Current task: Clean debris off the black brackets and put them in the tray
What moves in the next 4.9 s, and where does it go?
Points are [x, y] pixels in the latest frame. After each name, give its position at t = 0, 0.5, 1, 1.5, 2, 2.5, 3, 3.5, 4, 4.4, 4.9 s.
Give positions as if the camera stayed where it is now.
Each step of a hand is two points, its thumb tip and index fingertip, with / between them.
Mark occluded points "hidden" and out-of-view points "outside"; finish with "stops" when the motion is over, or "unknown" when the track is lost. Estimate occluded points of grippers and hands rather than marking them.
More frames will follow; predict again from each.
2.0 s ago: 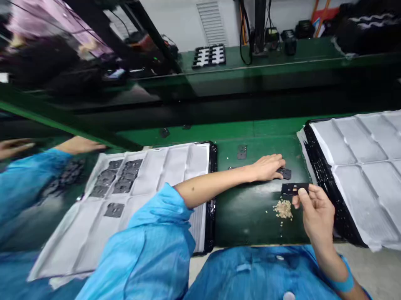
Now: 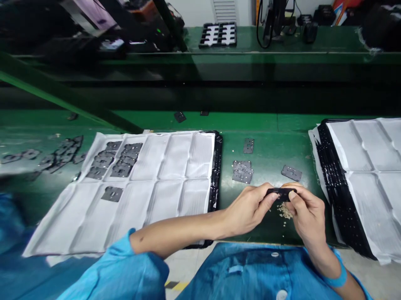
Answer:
black plastic bracket: [281, 194] [283, 197] [283, 199] [284, 199] [283, 199] [281, 202] [279, 202] [276, 201] [273, 199] [273, 197] [280, 198]
left hand: [278, 194]/[269, 206] [279, 199]/[271, 208] [280, 200]/[272, 208] [279, 201]/[272, 210] [279, 200]/[270, 210] [273, 201]/[267, 209] [267, 208]/[270, 207] [265, 199]/[272, 206] [267, 197]/[261, 205] [266, 192]/[258, 203] [274, 200]/[270, 215]
right hand: [288, 192]/[280, 193] [290, 194]/[282, 197] [291, 199]/[282, 199] [291, 197]/[282, 196] [288, 203]/[281, 200] [287, 203]/[280, 204] [291, 199]/[284, 192] [303, 192]/[294, 186] [286, 200]/[280, 199] [298, 207]/[292, 194] [291, 197]/[284, 198]

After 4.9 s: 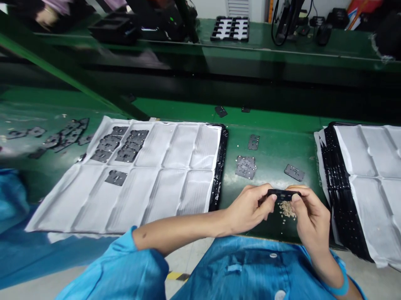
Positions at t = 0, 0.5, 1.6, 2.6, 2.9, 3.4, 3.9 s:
black plastic bracket: [283, 195] [284, 195] [283, 195] [282, 196] [281, 196] [119, 140] [48, 124]
left hand: [277, 196]/[272, 210] [279, 197]/[273, 212] [279, 196]/[272, 208] [283, 195]/[274, 205] [277, 199]/[267, 210] [133, 144]/[130, 142] [78, 117]/[72, 115]
right hand: [295, 195]/[287, 195] [294, 193]/[286, 194] [295, 196]/[284, 193] [292, 193]/[283, 191] [288, 188]/[282, 192] unknown

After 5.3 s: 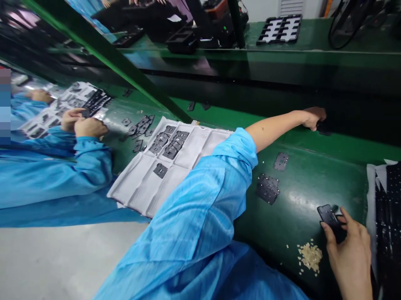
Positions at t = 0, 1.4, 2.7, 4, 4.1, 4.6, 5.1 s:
black plastic bracket: [330, 219] [365, 268] [348, 275] [344, 250] [328, 243] [322, 252] [318, 253]
black plastic bracket: [281, 161] hidden [284, 158] [337, 191] stops
black plastic bracket: hidden [343, 120] [342, 194] hidden hidden hidden hidden
right hand: [324, 223]/[339, 208] [374, 275]/[373, 257] [355, 274]/[348, 266] unknown

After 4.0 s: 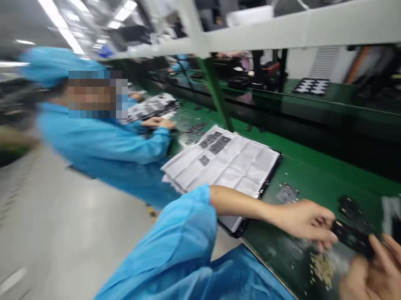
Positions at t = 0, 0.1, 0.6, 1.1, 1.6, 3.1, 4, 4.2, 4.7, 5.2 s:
black plastic bracket: [353, 238] [340, 229] [334, 236] [331, 238] [331, 238] [331, 240] [330, 239] [330, 238] [336, 238] [334, 235]
left hand: [348, 263]/[328, 240] [333, 236]/[317, 230] [326, 234]/[313, 240] [322, 235]/[311, 241] [324, 236]/[312, 242] [321, 225]/[308, 234] [321, 233]/[310, 235] [320, 224]/[308, 232] [319, 239]/[320, 237] [330, 224]/[327, 231]

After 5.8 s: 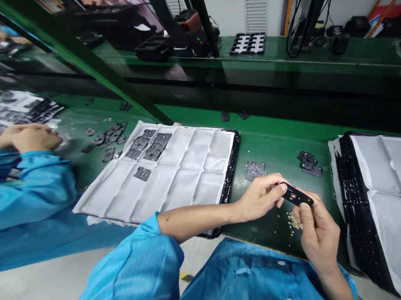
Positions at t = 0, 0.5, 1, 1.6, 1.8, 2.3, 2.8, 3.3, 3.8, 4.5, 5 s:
black plastic bracket: [296, 197] [296, 199] [296, 199] [296, 199] [296, 200] [294, 199] [296, 203] [291, 202] [282, 209] [254, 181] [253, 180]
left hand: [292, 186]/[289, 194] [292, 190]/[288, 200] [293, 190]/[289, 199] [294, 190]/[289, 200] [294, 190]/[288, 200] [292, 190]/[288, 200] [294, 195]/[289, 205] [291, 194]/[284, 204] [281, 202]/[277, 211] [247, 180]/[250, 180] [239, 165]/[243, 165]
right hand: [302, 204]/[293, 196] [305, 200]/[297, 196] [307, 199]/[297, 196] [307, 201]/[296, 197] [306, 201]/[295, 197] [305, 203]/[295, 197] [306, 199]/[296, 199] [301, 201]/[290, 197] [292, 204]/[287, 205] [272, 207]/[270, 204] [280, 208]/[273, 205]

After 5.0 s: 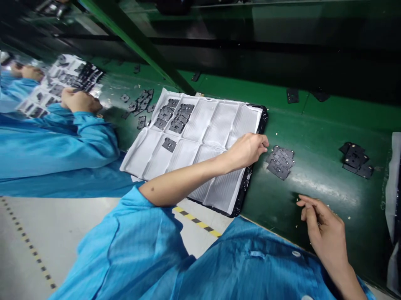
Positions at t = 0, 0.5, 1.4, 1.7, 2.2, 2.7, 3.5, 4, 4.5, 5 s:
black plastic bracket: [293, 96] [293, 96] [389, 182] [388, 201] [388, 210] [367, 209] outside [394, 233] [386, 228] [395, 226]
black plastic bracket: [321, 95] [321, 95] [321, 95] [321, 95] [321, 95] [363, 88] [367, 153] stops
left hand: [264, 149]/[268, 149] [326, 130]/[331, 127] [353, 176]/[344, 176] [339, 208]/[368, 193] [325, 173]/[320, 166] [381, 98]/[380, 91] [361, 208]/[335, 209] [349, 216]/[328, 223] [347, 213]/[326, 224] [348, 206]/[327, 215]
right hand: [307, 205]/[299, 199] [323, 217]/[307, 206] [373, 197]/[343, 183] [361, 196]/[348, 190] [370, 198]/[348, 193] [351, 202]/[341, 196] [366, 209]/[356, 199] [368, 215]/[347, 204] [360, 210]/[341, 203] [361, 214]/[346, 204]

